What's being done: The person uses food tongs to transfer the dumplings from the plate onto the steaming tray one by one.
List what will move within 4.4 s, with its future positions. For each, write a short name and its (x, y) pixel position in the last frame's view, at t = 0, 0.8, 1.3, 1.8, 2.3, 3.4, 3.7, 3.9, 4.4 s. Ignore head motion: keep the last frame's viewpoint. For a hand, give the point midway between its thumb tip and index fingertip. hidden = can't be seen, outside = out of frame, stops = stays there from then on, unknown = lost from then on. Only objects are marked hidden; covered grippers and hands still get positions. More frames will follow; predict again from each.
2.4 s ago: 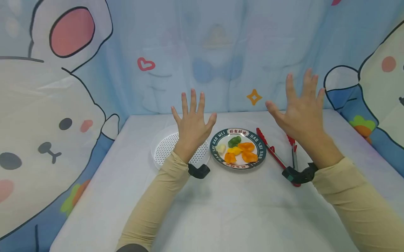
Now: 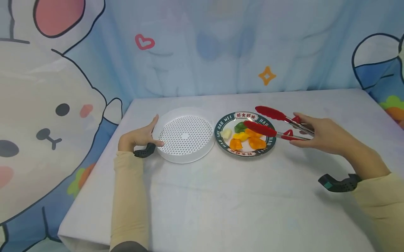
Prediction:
red-tipped metal tongs: (289, 128) (289, 141) (283, 133) (229, 126) (200, 131) (229, 123) (261, 116) (267, 124) (286, 131)
orange dumpling: (257, 143) (256, 144) (248, 133) (203, 128) (181, 134) (178, 137) stops
right hand: (301, 128) (302, 143) (297, 134) (248, 127) (217, 130) (248, 124) (274, 120) (284, 123) (303, 129)

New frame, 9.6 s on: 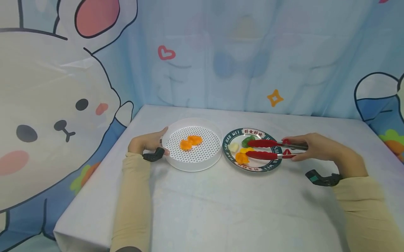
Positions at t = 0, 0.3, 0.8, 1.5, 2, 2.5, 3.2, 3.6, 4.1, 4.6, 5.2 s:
red-tipped metal tongs: (278, 150) (278, 150) (278, 150) (258, 136) (220, 137) (220, 139) (224, 138) (248, 134) (279, 137) (277, 140) (278, 141)
yellow dumpling: (247, 150) (247, 150) (249, 150) (227, 137) (197, 144) (198, 148) stops
right hand: (295, 149) (293, 150) (294, 149) (275, 138) (238, 137) (235, 138) (241, 136) (265, 134) (295, 138) (293, 141) (293, 141)

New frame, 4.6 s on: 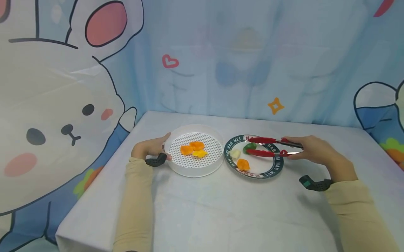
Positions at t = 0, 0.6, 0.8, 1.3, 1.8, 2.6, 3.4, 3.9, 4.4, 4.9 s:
red-tipped metal tongs: (277, 147) (278, 148) (278, 148) (276, 142) (231, 143) (211, 151) (251, 146) (272, 155) (272, 159) (273, 159)
green dumpling: (249, 148) (250, 148) (250, 148) (247, 142) (205, 147) (189, 158) stops
right hand: (293, 148) (293, 148) (293, 148) (290, 143) (250, 143) (228, 150) (268, 146) (289, 153) (287, 157) (288, 158)

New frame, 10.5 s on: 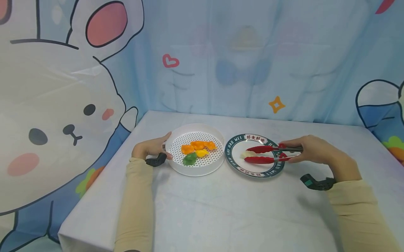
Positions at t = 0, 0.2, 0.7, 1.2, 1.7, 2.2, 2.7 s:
red-tipped metal tongs: (275, 154) (275, 154) (274, 150) (233, 144) (222, 147) (223, 144) (263, 144)
white dumpling: (248, 155) (249, 155) (247, 150) (208, 148) (201, 156) stops
right hand: (290, 153) (292, 153) (289, 150) (253, 142) (237, 142) (240, 139) (277, 144)

